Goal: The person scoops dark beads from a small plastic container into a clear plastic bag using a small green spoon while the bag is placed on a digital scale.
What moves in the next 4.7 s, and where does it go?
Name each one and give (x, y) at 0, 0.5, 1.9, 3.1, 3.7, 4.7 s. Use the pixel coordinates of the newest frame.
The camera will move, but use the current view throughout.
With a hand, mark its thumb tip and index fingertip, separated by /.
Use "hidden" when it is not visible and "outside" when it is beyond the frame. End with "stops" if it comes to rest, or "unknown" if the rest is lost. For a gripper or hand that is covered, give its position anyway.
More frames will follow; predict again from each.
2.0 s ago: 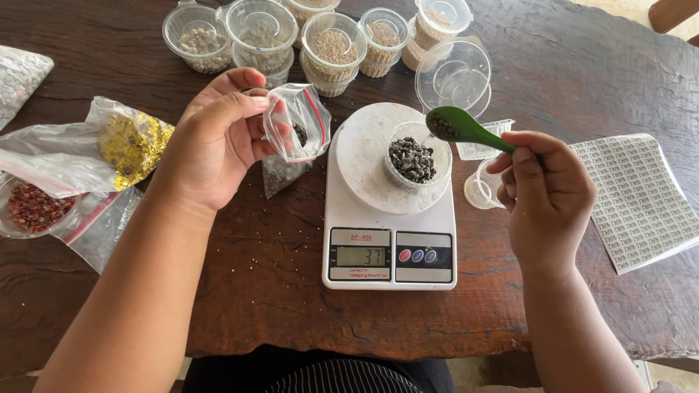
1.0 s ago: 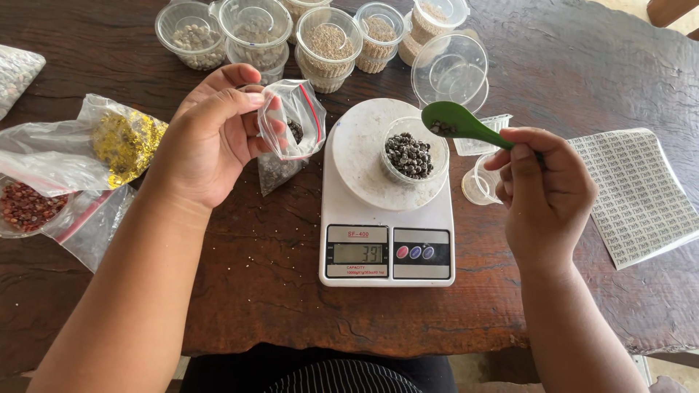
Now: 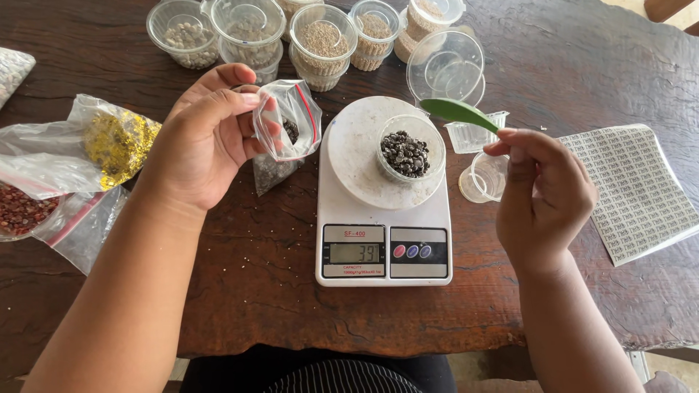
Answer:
small clear zip bag with red seal: (284, 132) (283, 131) (284, 152) (276, 127) stops
small green spoon: (470, 115) (483, 110) (315, 142) (459, 118) (467, 121) (467, 126)
left hand: (250, 99)/(248, 83) (251, 99)/(247, 80) (278, 114)/(274, 90) (246, 93)/(240, 75) stops
right hand: (524, 145)/(506, 141) (518, 152)/(534, 145) (324, 132)/(318, 139) (504, 124)/(498, 122) (510, 131)/(507, 131) (512, 138)/(506, 138)

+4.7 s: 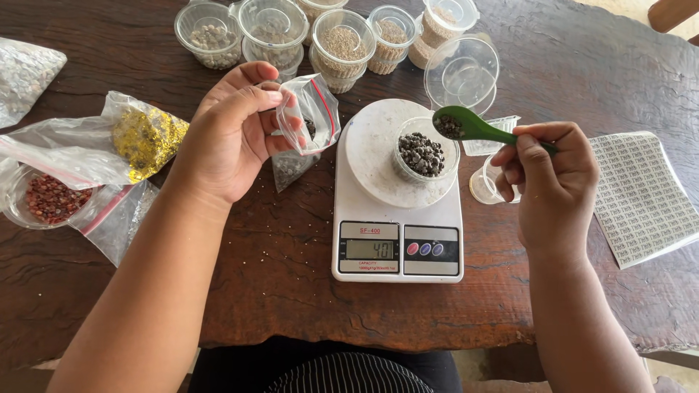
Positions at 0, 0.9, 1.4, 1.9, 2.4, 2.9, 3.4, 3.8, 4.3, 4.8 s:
small clear zip bag with red seal: (303, 127) (303, 126) (302, 126) (302, 126) (303, 126) (303, 126) (302, 127) (304, 137) (301, 147) (304, 127)
small green spoon: (483, 129) (485, 129) (486, 127) (482, 129) (484, 127) (495, 115) (486, 116) (359, 119) (338, 122) (342, 110)
left hand: (276, 96)/(272, 77) (274, 96)/(270, 78) (274, 95)/(271, 77) (274, 96)/(271, 77) (274, 96)/(271, 77) (275, 97)/(272, 78) (275, 97)/(271, 77) (291, 107)/(283, 83) (299, 108)/(290, 87) (283, 97)/(274, 75)
right hand: (526, 141)/(521, 141) (529, 140)/(525, 142) (528, 139)/(525, 142) (524, 142)/(521, 143) (526, 141)/(523, 142) (542, 146)/(544, 145) (532, 141)/(534, 140) (390, 116)/(380, 110) (329, 133)/(328, 143) (379, 97)/(367, 100)

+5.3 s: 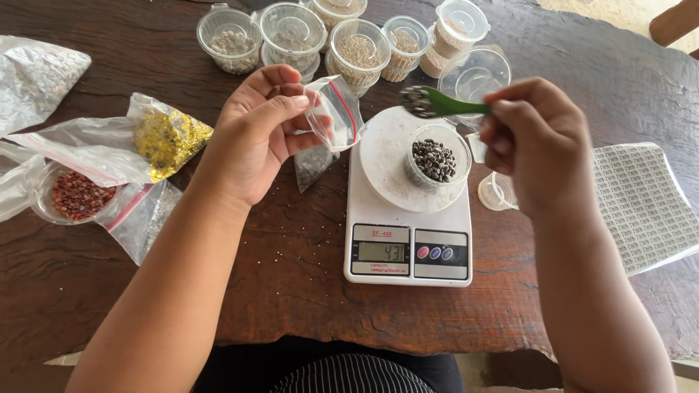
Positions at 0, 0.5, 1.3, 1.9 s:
small green spoon: (452, 106) (494, 129) stops
right hand: (503, 110)/(492, 108) (540, 139)/(534, 137) (545, 144)/(537, 142) (545, 142)/(538, 141)

